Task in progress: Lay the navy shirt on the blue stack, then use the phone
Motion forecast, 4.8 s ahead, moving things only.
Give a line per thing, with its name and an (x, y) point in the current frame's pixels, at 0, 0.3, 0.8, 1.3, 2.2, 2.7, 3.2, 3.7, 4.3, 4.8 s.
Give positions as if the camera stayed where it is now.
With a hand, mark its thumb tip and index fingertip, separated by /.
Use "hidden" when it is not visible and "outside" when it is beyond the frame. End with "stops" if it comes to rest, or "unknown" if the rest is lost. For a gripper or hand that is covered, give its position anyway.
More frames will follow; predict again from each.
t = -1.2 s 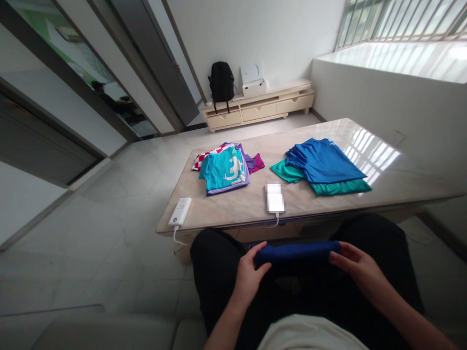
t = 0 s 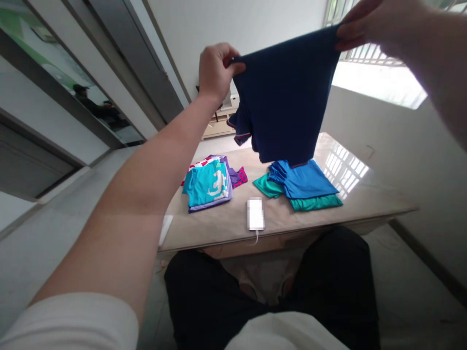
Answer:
navy shirt: (283, 97) (309, 105) (300, 176) stops
left hand: (246, 55)/(239, 65) (278, 114)/(275, 111) (228, 210)/(232, 208) (208, 224)/(212, 215) stops

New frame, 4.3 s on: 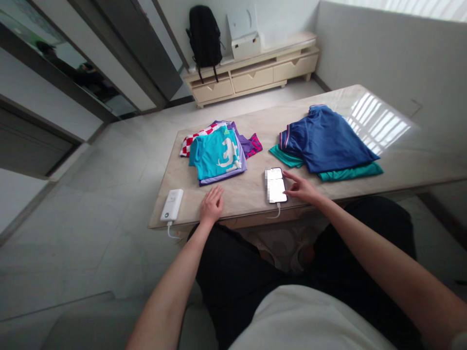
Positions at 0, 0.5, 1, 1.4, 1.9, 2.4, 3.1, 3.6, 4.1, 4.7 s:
right hand: (284, 193)/(282, 172) (283, 195)/(282, 172) (277, 188)/(282, 171) (283, 187)/(284, 168) (283, 195)/(282, 170) (283, 195)/(283, 172) (283, 195)/(282, 172) (283, 181)/(283, 170) (283, 185)/(281, 169) (284, 188)/(282, 170)

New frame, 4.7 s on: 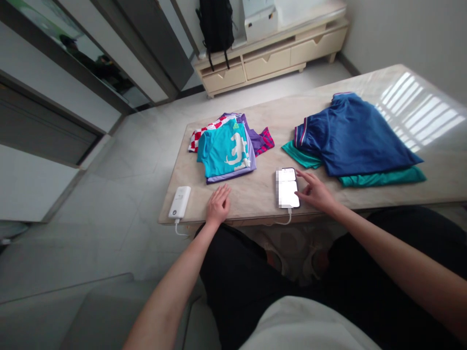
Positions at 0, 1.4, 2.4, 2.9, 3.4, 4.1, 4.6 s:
right hand: (296, 192)/(295, 170) (300, 191)/(293, 175) (299, 192)/(291, 181) (299, 193)/(291, 185) (300, 190)/(293, 181) (298, 193)/(291, 187) (299, 191)/(293, 189)

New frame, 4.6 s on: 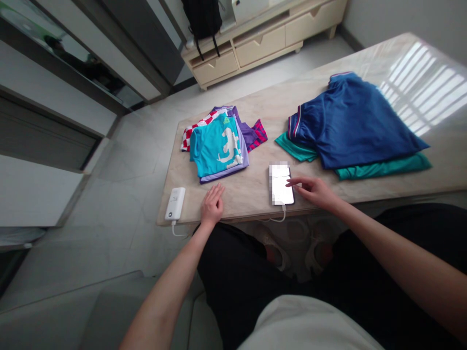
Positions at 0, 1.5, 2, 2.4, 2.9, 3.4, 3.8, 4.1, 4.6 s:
right hand: (293, 188)/(287, 186) (293, 189)/(284, 182) (292, 192)/(284, 185) (297, 190)/(293, 193) stops

